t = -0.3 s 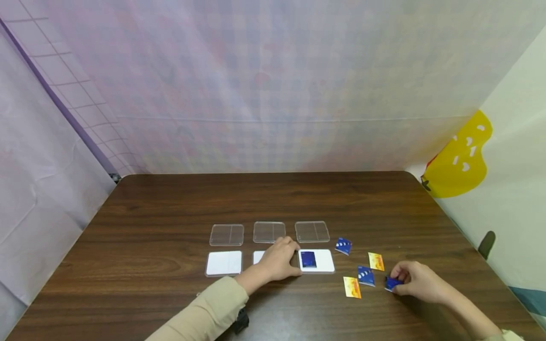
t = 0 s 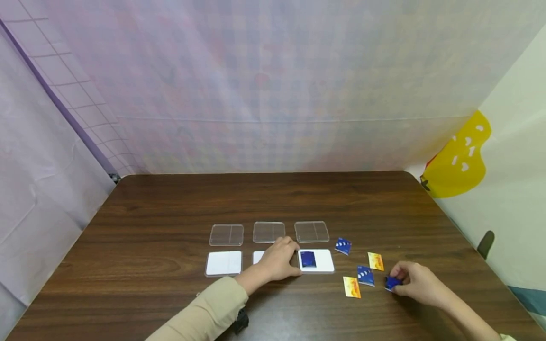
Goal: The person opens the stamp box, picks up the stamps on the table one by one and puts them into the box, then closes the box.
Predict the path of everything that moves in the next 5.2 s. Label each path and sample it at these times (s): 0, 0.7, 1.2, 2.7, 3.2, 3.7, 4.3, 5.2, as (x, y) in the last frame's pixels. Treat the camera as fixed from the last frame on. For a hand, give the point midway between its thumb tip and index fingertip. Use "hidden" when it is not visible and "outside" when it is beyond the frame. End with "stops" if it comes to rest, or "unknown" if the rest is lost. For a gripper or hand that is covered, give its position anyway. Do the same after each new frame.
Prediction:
dark blue stamp: (393, 283) (395, 283) (397, 280) (331, 256) (323, 258) stops
right hand: (397, 282) (402, 275) (406, 273) (340, 246) (333, 249) (331, 250) (331, 249) (351, 237)

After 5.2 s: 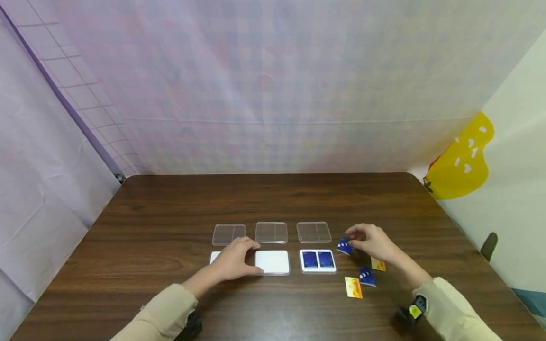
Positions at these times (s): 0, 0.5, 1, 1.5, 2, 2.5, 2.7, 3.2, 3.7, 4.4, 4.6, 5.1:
blue stamp with white figures: (345, 246) (345, 245) (346, 246) (351, 247) (348, 243) (325, 245) (312, 248) (282, 256) (264, 261) stops
right hand: (352, 237) (350, 242) (352, 243) (360, 240) (358, 235) (335, 236) (322, 239) (294, 246) (276, 251) stops

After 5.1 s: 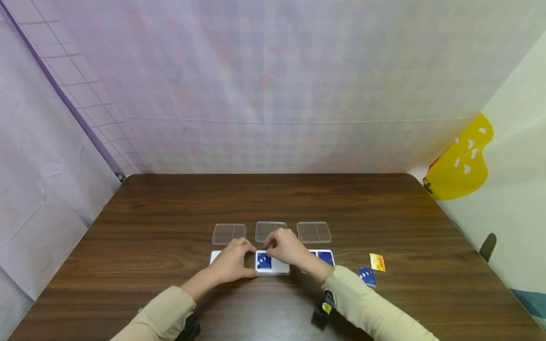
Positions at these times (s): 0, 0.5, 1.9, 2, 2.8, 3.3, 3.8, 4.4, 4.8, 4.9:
blue stamp with white figures: (367, 277) hidden (368, 275) (368, 275) (368, 273) (364, 267) (328, 257) (290, 258) (281, 260) (281, 260)
right hand: (275, 247) (308, 243) (371, 271) (372, 272) (369, 261) (369, 254) (334, 246) (298, 248) (288, 250) (288, 250)

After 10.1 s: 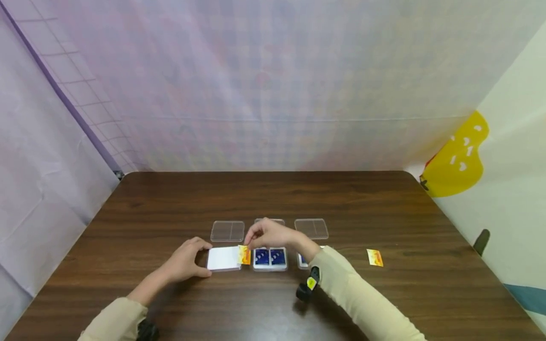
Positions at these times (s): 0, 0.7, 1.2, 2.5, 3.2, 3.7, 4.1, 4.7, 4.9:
yellow and orange stamp: (244, 255) (218, 257) stops
right hand: (257, 245) (232, 247) (230, 246) (243, 239) (331, 236) (376, 251) (377, 254) stops

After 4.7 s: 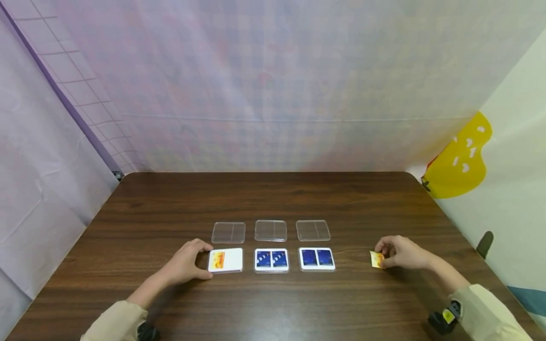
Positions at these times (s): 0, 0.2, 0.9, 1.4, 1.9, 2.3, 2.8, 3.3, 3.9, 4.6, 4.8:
yellow and orange stamp: (378, 260) (378, 260) (376, 257) (377, 258) (377, 257) (377, 255) (373, 251) (352, 243) (308, 236) (262, 244) (250, 248)
right hand: (381, 257) (382, 257) (384, 254) (384, 256) (385, 255) (386, 250) (383, 243) (362, 234) (321, 228) (274, 235) (263, 239)

